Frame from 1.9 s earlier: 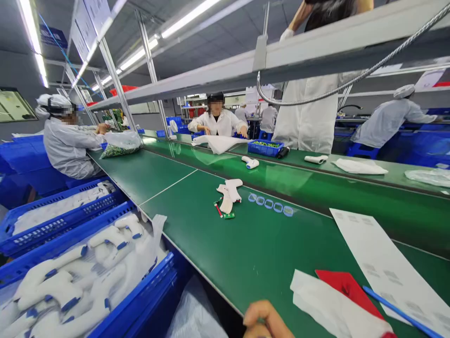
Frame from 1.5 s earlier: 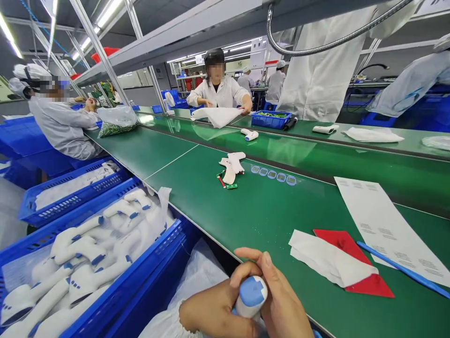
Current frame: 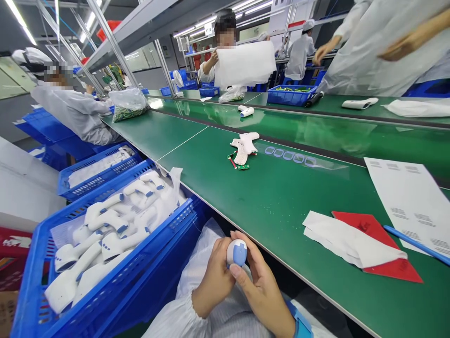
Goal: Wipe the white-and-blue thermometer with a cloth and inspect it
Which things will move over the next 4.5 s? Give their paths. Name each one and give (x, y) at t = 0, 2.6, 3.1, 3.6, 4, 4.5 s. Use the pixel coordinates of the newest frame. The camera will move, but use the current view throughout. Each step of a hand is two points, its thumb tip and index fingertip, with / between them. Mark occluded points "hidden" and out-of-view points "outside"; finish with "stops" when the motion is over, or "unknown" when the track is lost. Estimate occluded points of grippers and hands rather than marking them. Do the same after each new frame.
white-and-blue thermometer: (237, 253) hidden hidden (275, 275) stops
white cloth: (349, 241) hidden hidden outside (307, 280) (298, 278)

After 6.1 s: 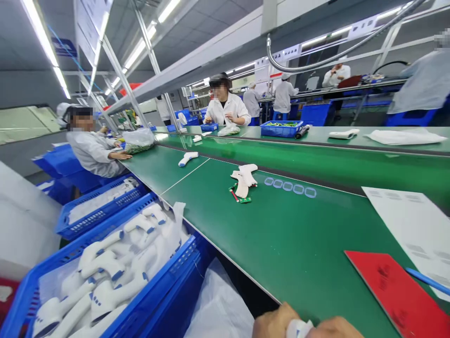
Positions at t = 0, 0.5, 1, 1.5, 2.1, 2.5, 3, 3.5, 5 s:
white-and-blue thermometer: (295, 331) (296, 336) outside outside outside outside outside (245, 316) (229, 298)
white cloth: hidden hidden hidden (307, 311) (348, 296) stops

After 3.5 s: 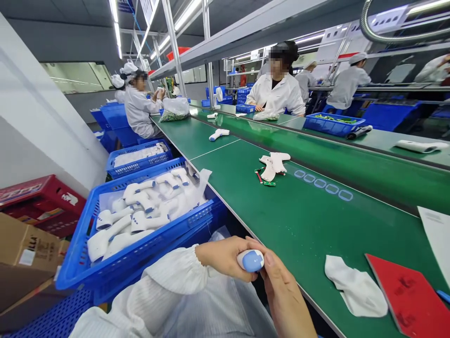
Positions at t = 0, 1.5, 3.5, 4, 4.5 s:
white-and-blue thermometer: (251, 261) (241, 244) (222, 224) (223, 231) (223, 238)
white-and-blue thermometer: (148, 223) (148, 223) (148, 223) (160, 221) (189, 221)
left hand: (256, 280)/(271, 273) (243, 256)/(246, 247) (226, 221)/(233, 227) (158, 231)/(164, 219) (195, 233)/(199, 225)
right hand: (267, 252)/(249, 241) (233, 250)/(241, 225) unknown

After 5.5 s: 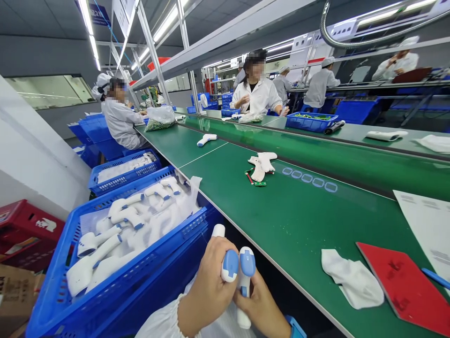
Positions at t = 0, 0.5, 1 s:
white-and-blue thermometer: (226, 257) (204, 239) (158, 213)
left hand: (232, 261)/(238, 260) (214, 241)/(213, 238) (160, 217)/(164, 212)

